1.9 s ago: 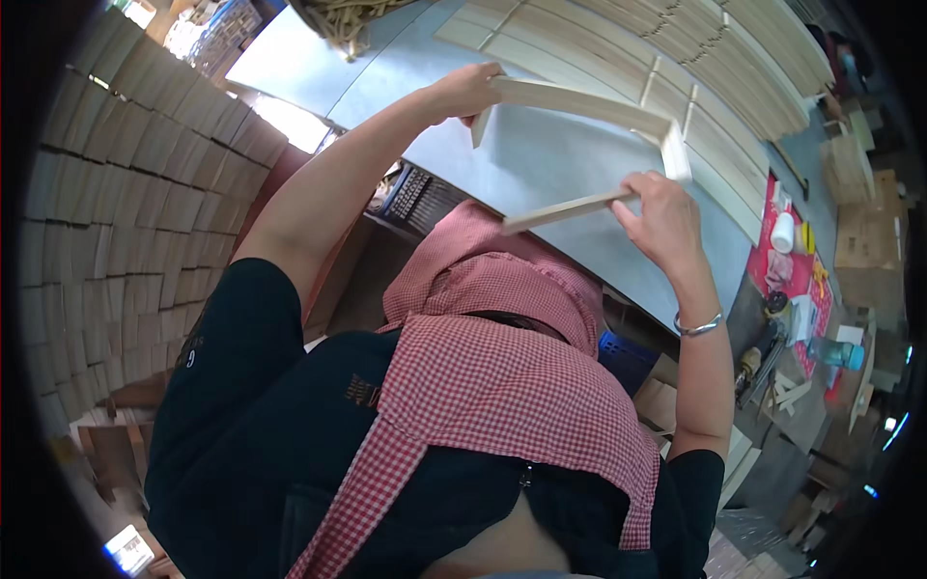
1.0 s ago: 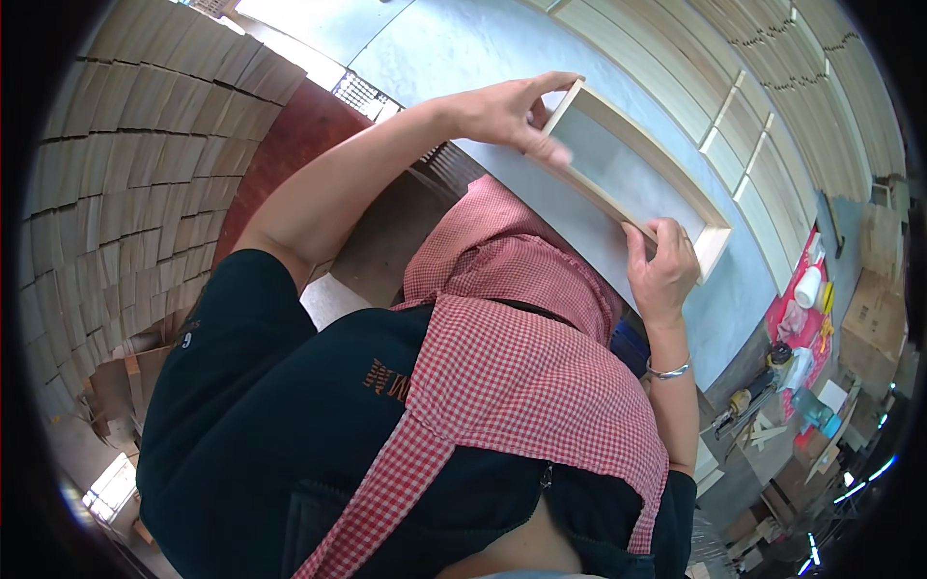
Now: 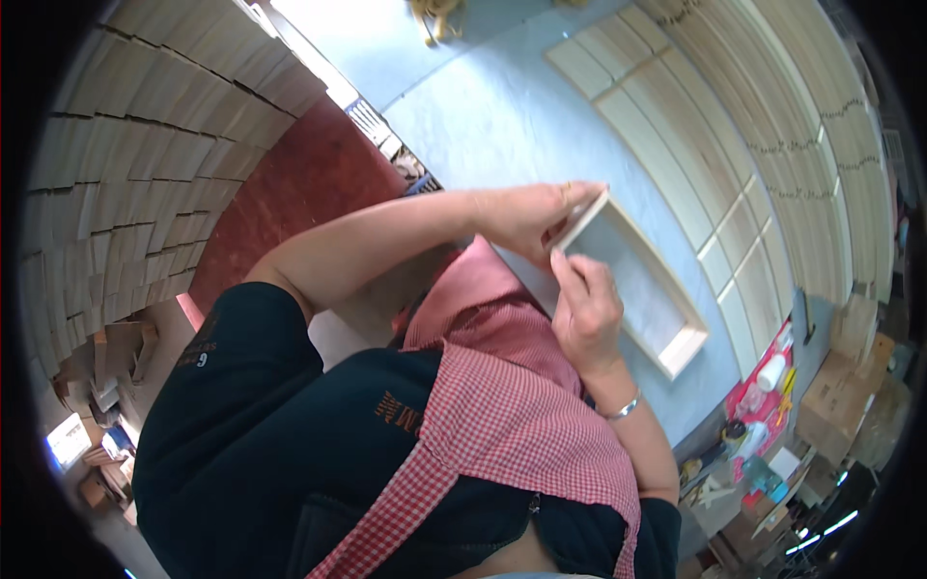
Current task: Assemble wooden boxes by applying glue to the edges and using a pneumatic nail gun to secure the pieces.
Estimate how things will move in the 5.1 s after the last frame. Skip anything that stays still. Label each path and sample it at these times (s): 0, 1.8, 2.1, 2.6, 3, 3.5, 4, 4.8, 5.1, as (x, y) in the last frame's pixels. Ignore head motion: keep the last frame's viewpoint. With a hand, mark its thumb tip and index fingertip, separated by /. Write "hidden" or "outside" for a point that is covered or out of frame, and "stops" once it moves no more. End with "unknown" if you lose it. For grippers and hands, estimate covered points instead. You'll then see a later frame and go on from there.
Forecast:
rectangular wooden box frame: (633, 282) (622, 273) (619, 271) (633, 273) (621, 272) (613, 257) (619, 265) (625, 280) (629, 283)
tan rubber band: hidden (615, 190) (602, 205) (606, 253) (593, 295) (577, 277) stops
left hand: (549, 257)/(606, 184) (547, 257)/(604, 182) (547, 257)/(605, 191) (546, 247)/(596, 184) (529, 244)/(588, 180) (534, 244)/(584, 179) (537, 264)/(539, 226) (537, 248)/(544, 209) (554, 247)/(566, 213)
right hand: (564, 280)/(554, 253) (627, 187)/(633, 198) (586, 235)/(595, 238) (578, 331)/(585, 314) (686, 366)/(714, 341) (678, 291)/(709, 268) (624, 261)/(662, 233) (684, 349)/(709, 345) (658, 368)/(675, 358)

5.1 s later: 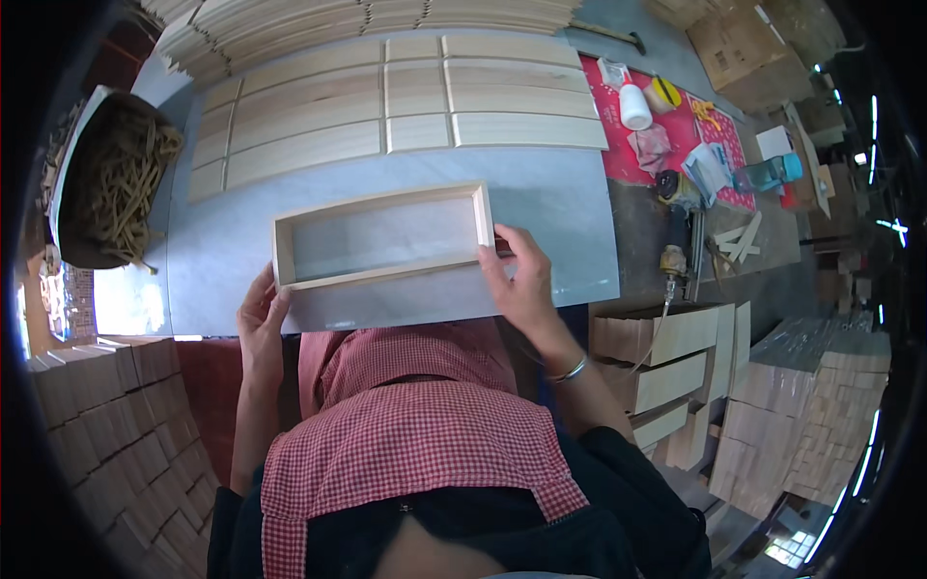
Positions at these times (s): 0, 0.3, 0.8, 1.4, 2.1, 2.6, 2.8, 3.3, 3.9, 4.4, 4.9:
white glue bottle with red nozzle: (634, 106) (639, 104) (662, 93) (387, 256) (361, 248) (350, 206) (363, 202) (464, 201) (564, 208) (581, 235) (502, 277)
left hand: (286, 294)/(280, 264) (266, 303)/(267, 299) (366, 313)/(355, 305) (415, 307)/(418, 281) (413, 309)/(418, 296) (415, 309)/(418, 298) (413, 307)/(415, 297) (413, 310)/(410, 302) (408, 315)/(402, 307) (409, 314)/(405, 303) (411, 317)/(410, 298)
right hand: (484, 254)/(491, 228) (629, 111)/(654, 103) (650, 91)/(672, 100) (398, 261)/(414, 208) (366, 262)/(379, 203) (349, 218)/(370, 167) (361, 213)/(385, 163) (463, 207)/(495, 165) (567, 211)/(595, 187) (586, 237)/(612, 211) (509, 287)/(536, 241)

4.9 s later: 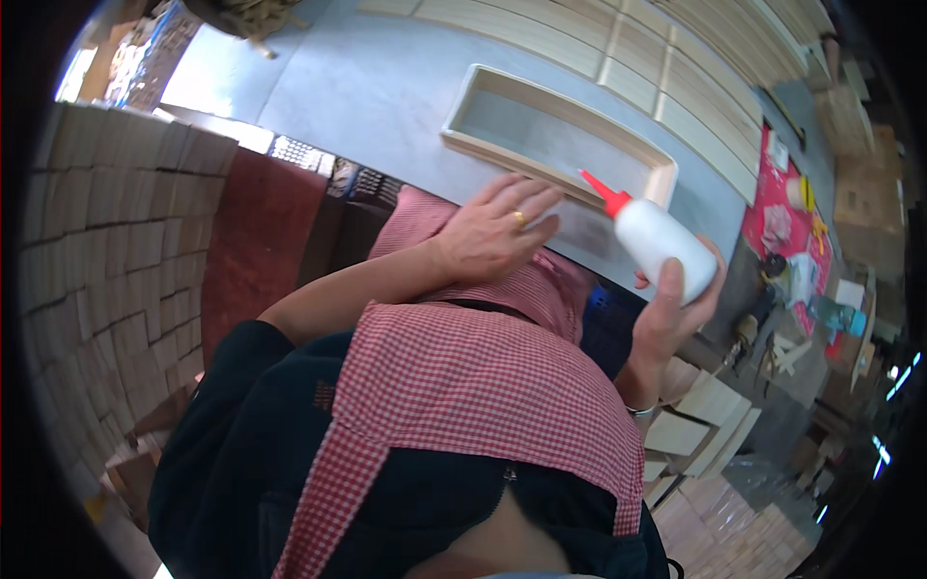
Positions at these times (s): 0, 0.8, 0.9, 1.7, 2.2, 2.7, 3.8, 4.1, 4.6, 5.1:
white glue bottle with red nozzle: (662, 248) (611, 215) (637, 235) (709, 293) (785, 207) hidden hidden (772, 188) stops
thin rectangular wooden panel: hidden hidden hidden hidden hidden (723, 428) (680, 424) (670, 455) (777, 328) (546, 114)
left hand: (536, 236)/(547, 218) (539, 238)/(544, 219) (537, 240)/(542, 219) (527, 240)/(537, 213) (511, 245)/(526, 215) (492, 228)/(511, 203) (497, 228)/(519, 200) (506, 242)/(529, 216) (542, 241)/(545, 211) (439, 118)/(452, 114)
right hand: (667, 259)/(695, 236) (607, 224)/(647, 195) (637, 242)/(673, 219) (721, 303)/(735, 294) (780, 208)/(792, 225) (740, 272)/(753, 272) (672, 412)/(656, 430) (680, 435)/(666, 450) (717, 370)/(760, 365) (635, 200)/(648, 115)

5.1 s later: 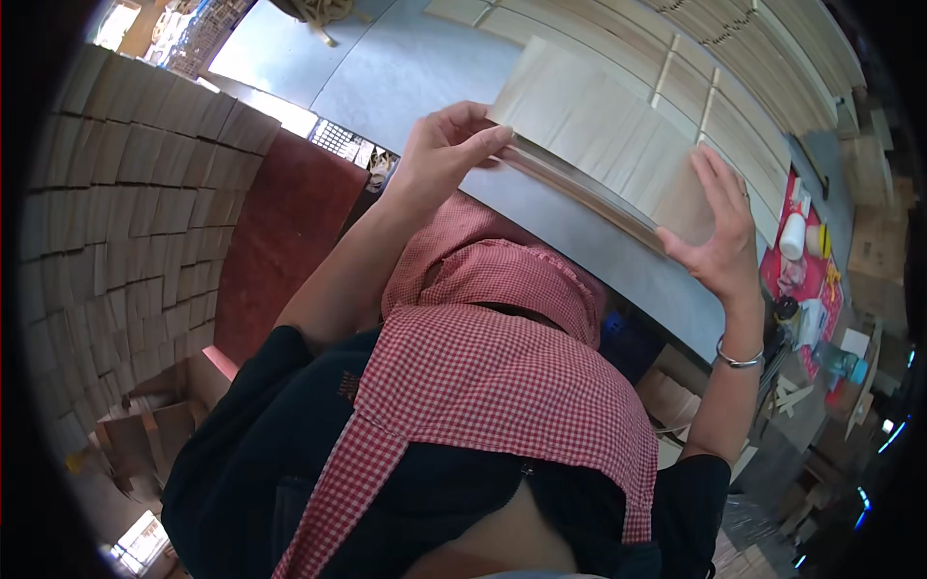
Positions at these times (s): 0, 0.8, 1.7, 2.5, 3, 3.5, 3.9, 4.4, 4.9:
thin rectangular wooden panel: (601, 142) (594, 163) (605, 170) (594, 164) (596, 167) (601, 166) (606, 167) (605, 173) (614, 172)
yellow pneumatic nail gun: (778, 327) (778, 327) (778, 327) (778, 327) (776, 327) (802, 350) (745, 336) (758, 328) (761, 319)
left hand: (506, 131)/(516, 129) (498, 155)/(495, 138) (486, 147)/(482, 133) (467, 151)/(458, 123) (654, 238)/(665, 199) (667, 242)/(672, 203) (675, 242)/(680, 200) (669, 240)/(679, 201) (503, 106)/(491, 97)
right hand: (670, 233)/(693, 156) (662, 237)/(672, 173) (687, 275)/(692, 270) (704, 283)/(723, 264) (758, 338)/(773, 349) (785, 352)/(782, 362) (726, 354)/(737, 346) (742, 352)/(763, 346) (703, 278)/(708, 268)

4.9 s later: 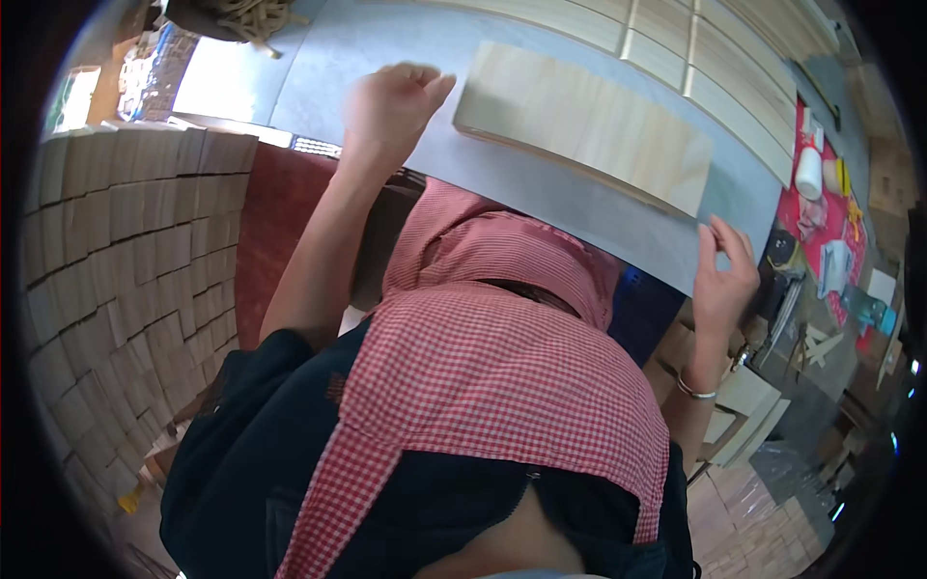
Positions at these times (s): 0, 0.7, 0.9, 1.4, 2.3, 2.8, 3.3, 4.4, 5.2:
rectangular wooden box frame: (572, 169) (572, 170) (573, 170) (589, 174) (505, 142) (507, 145) (581, 171) (613, 194) (545, 146)
thin rectangular wooden panel: (584, 124) (585, 124) (585, 125) (599, 128) (577, 118) (581, 119) (594, 128) (630, 147) (626, 142)
yellow pneumatic nail gun: (778, 272) (778, 272) (778, 272) (779, 260) (773, 289) (749, 268) (759, 284) (735, 256) (625, 221)
left hand: (440, 81)/(429, 73) (442, 114)/(435, 118) (442, 114)/(435, 119) (523, 124)/(513, 77) (660, 188)/(673, 144) (664, 191)/(677, 147) (522, 139)/(539, 85) (546, 170)/(575, 112) (542, 173)/(575, 100)
right hand: (708, 229)/(713, 217) (687, 224)/(689, 218) (685, 223)/(687, 218) (759, 264)/(781, 255) (759, 299)/(767, 300) (727, 291)/(737, 284) (731, 299)/(738, 303) (710, 287)/(729, 279) (612, 282)/(644, 250)

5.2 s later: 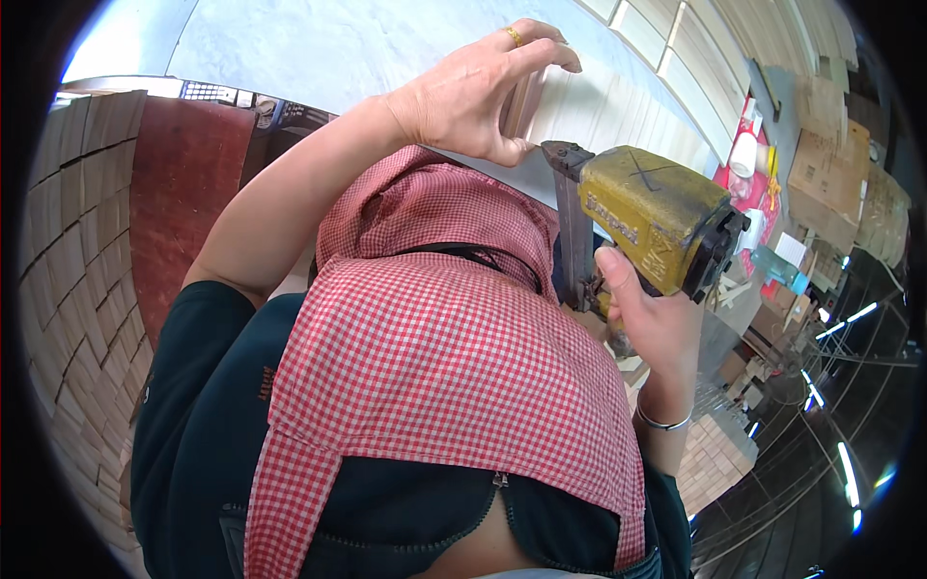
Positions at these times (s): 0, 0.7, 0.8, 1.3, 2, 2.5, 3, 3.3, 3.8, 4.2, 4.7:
rectangular wooden box frame: (524, 104) (416, 47) (454, 70) (488, 101) (495, 116) (494, 111) (494, 112) (497, 115) (505, 114) (502, 117) (509, 129)
tan rubber band: hidden hidden (445, 73) (482, 102) (489, 116) (488, 110) (488, 112) (489, 114) (496, 114) (496, 117) (502, 129)
thin rectangular wooden panel: (616, 119) (468, 64) (511, 63) (542, 88) (548, 102) (547, 97) (545, 99) (547, 102) (554, 98) (554, 101) (557, 110)
yellow pneumatic nail gun: (645, 220) (662, 223) (680, 224) (669, 272) (635, 280) (647, 272) (672, 259) (670, 263) (646, 274) (647, 275) (686, 277)
left hand: (514, 132)/(576, 67) (427, 222)/(407, 156) (472, 198)/(475, 158) outside outside outside outside outside outside outside (482, 73)/(542, 28)
right hand: (599, 260)/(624, 228) (624, 262)/(651, 228) (644, 257)/(670, 229) (638, 305)/(662, 276) (604, 309)/(642, 283) (618, 311)/(650, 276) (638, 290)/(663, 260) (629, 297)/(652, 273) (598, 312)/(630, 277) (598, 309)/(629, 280) (651, 299)/(655, 293)

